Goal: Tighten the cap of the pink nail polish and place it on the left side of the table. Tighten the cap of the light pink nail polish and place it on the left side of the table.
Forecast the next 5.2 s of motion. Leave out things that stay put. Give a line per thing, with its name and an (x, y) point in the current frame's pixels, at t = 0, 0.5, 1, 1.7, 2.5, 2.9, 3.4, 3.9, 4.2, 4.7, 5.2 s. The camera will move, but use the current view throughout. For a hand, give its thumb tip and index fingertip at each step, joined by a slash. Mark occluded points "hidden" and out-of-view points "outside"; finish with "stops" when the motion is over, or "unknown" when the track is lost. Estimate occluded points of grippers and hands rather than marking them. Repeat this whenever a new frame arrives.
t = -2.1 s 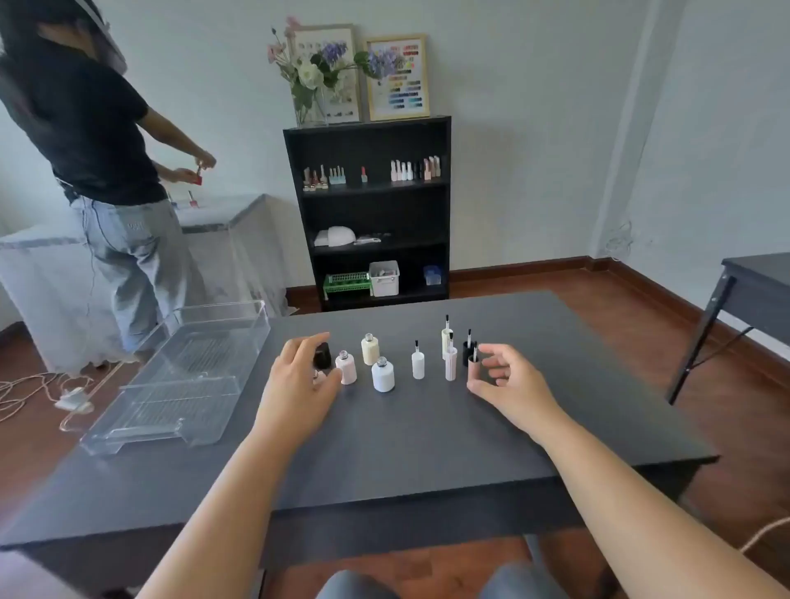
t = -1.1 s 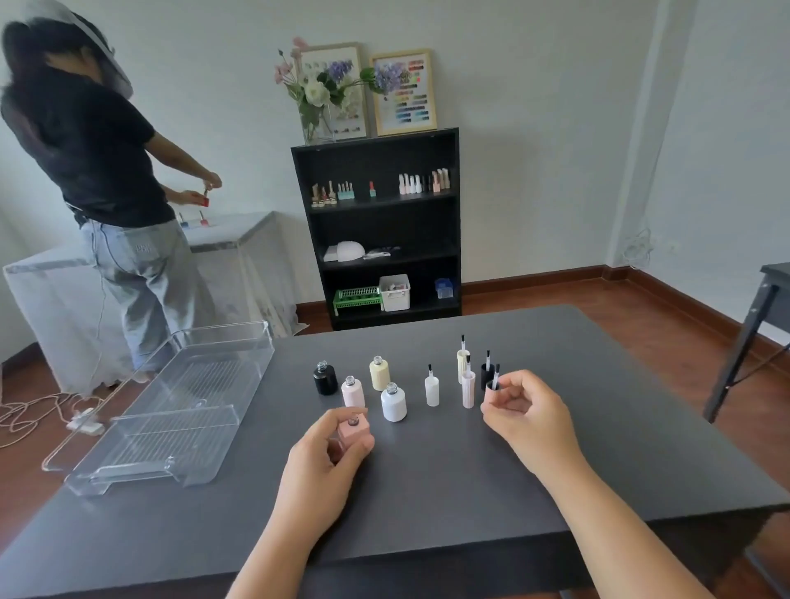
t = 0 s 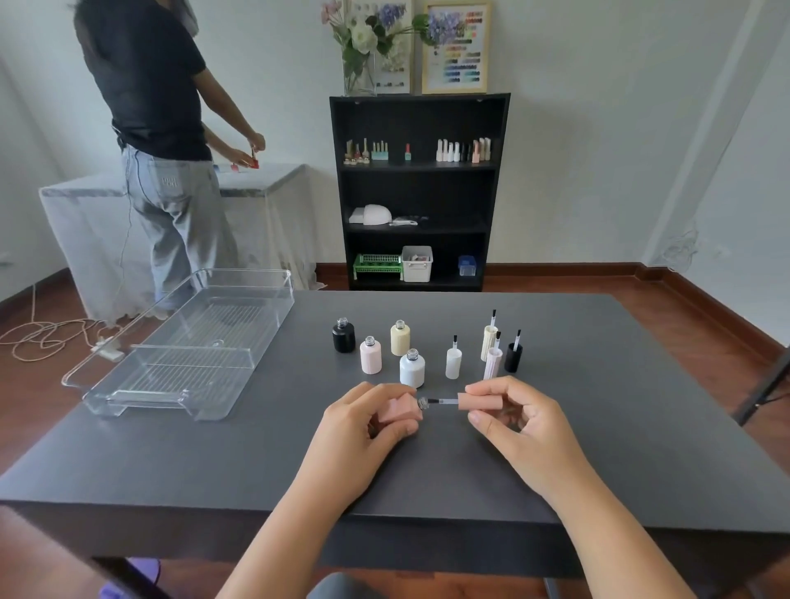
pink square nail polish bottle: (400, 409) (411, 420) (416, 423) (416, 427) (414, 426) (416, 426) (414, 426) (407, 423) (339, 398) (290, 390) (248, 399)
pink brush cap: (479, 401) (465, 415) (456, 426) (453, 426) (449, 424) (450, 426) (450, 424) (444, 418) (356, 376) (286, 362) (239, 371)
left hand: (413, 423)/(415, 392) (422, 433)/(428, 403) (422, 434)/(431, 405) (425, 436)/(434, 406) (425, 436)/(434, 407) (425, 436)/(434, 407) (426, 436)/(426, 415) (417, 430)/(414, 418) (361, 397)/(344, 387) (312, 377)/(294, 379) (374, 384)/(370, 361)
right hand: (470, 416)/(468, 393) (464, 426)/(448, 406) (456, 420)/(439, 403) (462, 408)/(449, 404) (452, 426)/(443, 420) (452, 436)/(448, 422) (446, 428)/(437, 419) (460, 401)/(454, 411) (493, 387)/(512, 371) (487, 367)/(493, 371) (476, 374)/(493, 380)

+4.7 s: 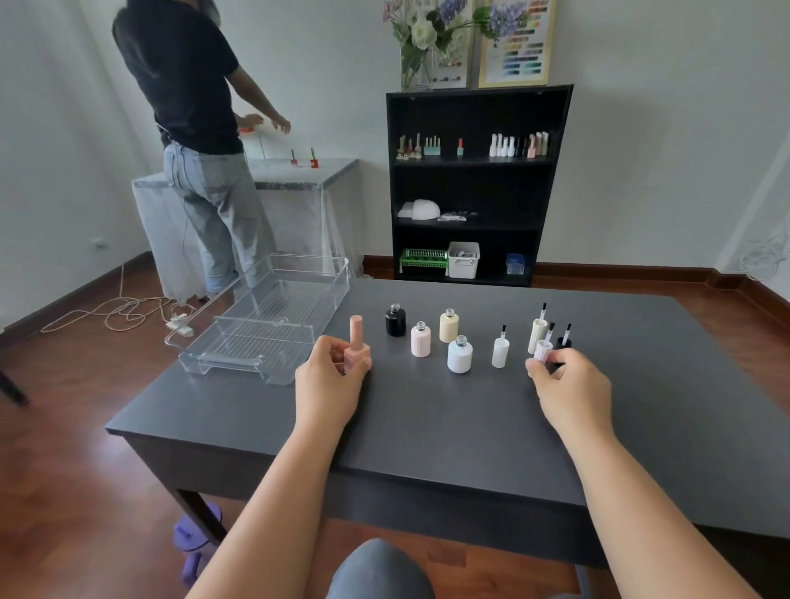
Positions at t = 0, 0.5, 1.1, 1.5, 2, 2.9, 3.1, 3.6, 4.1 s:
pink square nail polish bottle: (357, 357) (336, 353) stops
pink brush cap: (357, 331) (333, 327) stops
light pink nail polish bottle: (421, 341) (421, 341) (421, 340) (416, 344) (425, 370) (444, 380) stops
light pink brush cap: (541, 352) (536, 353) (527, 359) (511, 364) (492, 373) (483, 382) stops
left hand: (368, 355)/(352, 354) (424, 364)/(422, 343) (421, 346)/(406, 331) (428, 354)/(415, 341) (435, 382)/(432, 364) (450, 388)/(449, 368) stops
right hand: (534, 358)/(540, 363) (522, 363)/(539, 370) (515, 371)/(532, 372) (503, 368)/(507, 360) (487, 384)/(487, 368) (490, 393)/(478, 374) (490, 395)/(480, 373) (479, 382)/(476, 360) (484, 384)/(483, 370)

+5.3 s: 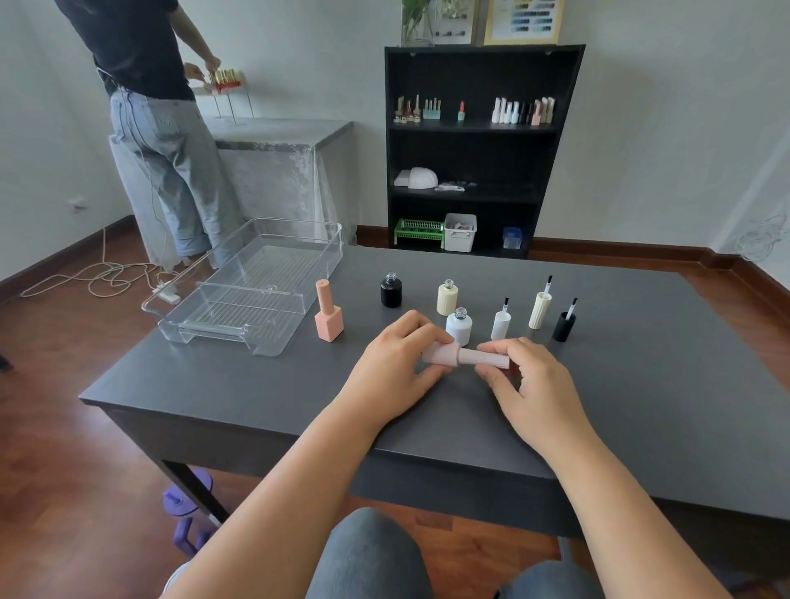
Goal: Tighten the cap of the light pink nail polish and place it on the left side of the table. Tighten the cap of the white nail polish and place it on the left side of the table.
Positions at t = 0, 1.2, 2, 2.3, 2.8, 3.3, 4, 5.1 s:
light pink nail polish bottle: (442, 354) (342, 340) (355, 330) stops
light pink brush cap: (483, 358) (337, 305) (345, 299) stops
white nail polish bottle: (458, 327) (458, 327) (460, 321) (444, 321) (442, 321) (448, 325) (463, 336) (458, 333)
white brush cap: (500, 325) (500, 325) (520, 295) (517, 301) (504, 316) (500, 321) (487, 334) (489, 331)
left hand: (450, 361)/(449, 340) (352, 335)/(329, 336) (471, 333)/(456, 320) (460, 332)/(448, 315) (456, 335)/(450, 314) (459, 340)/(455, 318) (471, 350)/(470, 324) (464, 346)/(463, 323)
right hand: (480, 369)/(476, 353) (492, 323)/(509, 313) (515, 296)/(508, 302) (517, 298)/(511, 291) (499, 312)/(495, 303) (495, 321)/(490, 313) (492, 321)/(488, 329) (491, 341)/(485, 322)

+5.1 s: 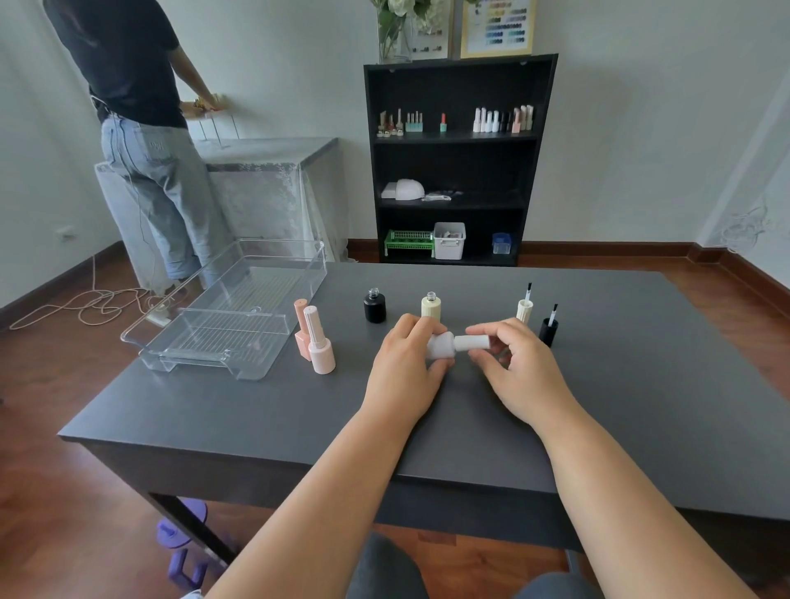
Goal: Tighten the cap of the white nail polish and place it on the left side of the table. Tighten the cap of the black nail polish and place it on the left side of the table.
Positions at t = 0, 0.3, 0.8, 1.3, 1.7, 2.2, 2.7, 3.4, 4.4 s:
white nail polish bottle: (441, 346) (445, 348) (446, 348) (443, 347) (447, 347) (380, 346) (340, 344) stops
white brush cap: (472, 342) (472, 347) (471, 350) (475, 343) (478, 337) (381, 323) (336, 321) (328, 319) (328, 319)
black brush cap: (548, 331) (548, 331) (548, 331) (548, 331) (548, 331) (548, 331) (548, 331) (547, 326) (504, 332)
left hand: (448, 359)/(445, 336) (453, 361)/(450, 336) (453, 361)/(451, 336) (452, 359)/(449, 334) (456, 361)/(447, 338) (389, 349)/(376, 335) (348, 345)/(336, 338) (353, 336)/(322, 292) (391, 312)/(346, 277)
right hand: (474, 352)/(467, 333) (482, 323)/(481, 351) (478, 334)/(478, 339) (468, 349)/(463, 338) (471, 339)/(474, 327) (541, 337)/(577, 312) (540, 338)/(567, 304) (512, 329)/(556, 318) (489, 345)/(521, 344)

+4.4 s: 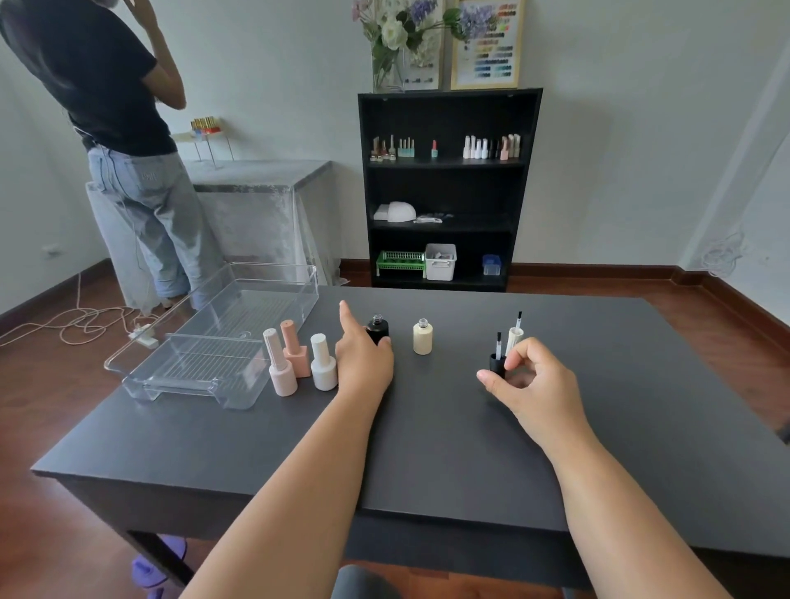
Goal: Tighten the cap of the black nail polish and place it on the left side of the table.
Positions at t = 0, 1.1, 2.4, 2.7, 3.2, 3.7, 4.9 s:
black nail polish bottle: (378, 329) (416, 370) (430, 385) stops
black brush cap: (496, 364) (486, 367) (465, 380) (468, 383) (462, 382) (465, 381) (468, 383)
left hand: (383, 339)/(338, 303) (423, 383)/(425, 354) (445, 401)/(444, 360) stops
right hand: (481, 374)/(512, 373) (475, 372)/(475, 358) (469, 392)/(462, 380) (473, 362)/(471, 368) (470, 379)/(472, 378) (473, 389)/(462, 378) (461, 390)/(453, 378)

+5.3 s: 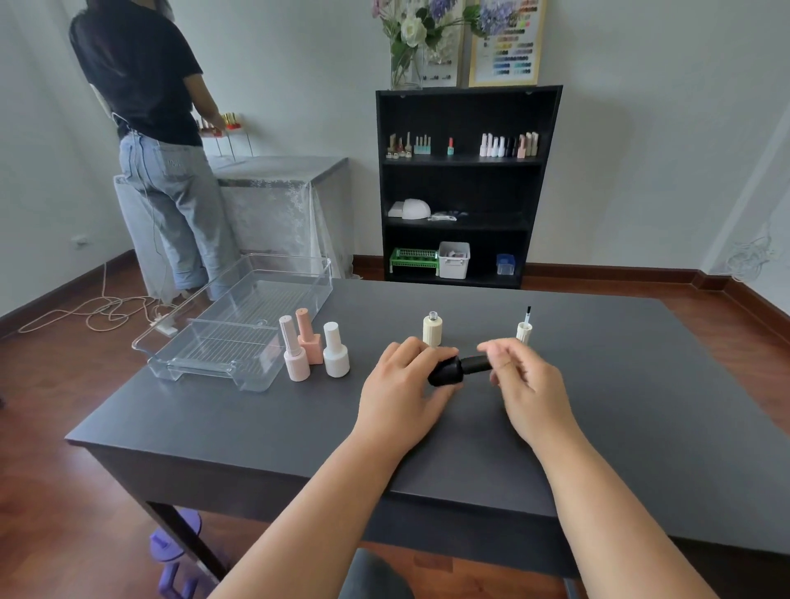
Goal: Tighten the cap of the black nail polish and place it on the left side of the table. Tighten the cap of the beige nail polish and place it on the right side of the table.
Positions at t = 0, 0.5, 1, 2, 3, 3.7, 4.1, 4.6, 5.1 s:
black nail polish bottle: (446, 372) (321, 369) (320, 373) (320, 382) stops
black brush cap: (476, 363) (318, 342) (316, 347) (313, 356) stops
beige nail polish bottle: (432, 330) (432, 330) (432, 330) (432, 317) (438, 307) (453, 314) stops
beige brush cap: (523, 332) (523, 332) (524, 336) (500, 309) (492, 289) (487, 302) (482, 303) stops
left hand: (453, 381)/(450, 351) (338, 364)/(321, 347) (373, 367)/(356, 333) (443, 324)/(442, 303) (447, 315)/(447, 290) (462, 324)/(464, 300) stops
right hand: (493, 347)/(479, 356) (507, 348)/(549, 330) (512, 344)/(514, 342) (496, 318)/(494, 307) (494, 302)/(490, 289) (485, 317)/(477, 303) (488, 297)/(479, 293) (482, 310)/(481, 292) (493, 291)/(487, 297)

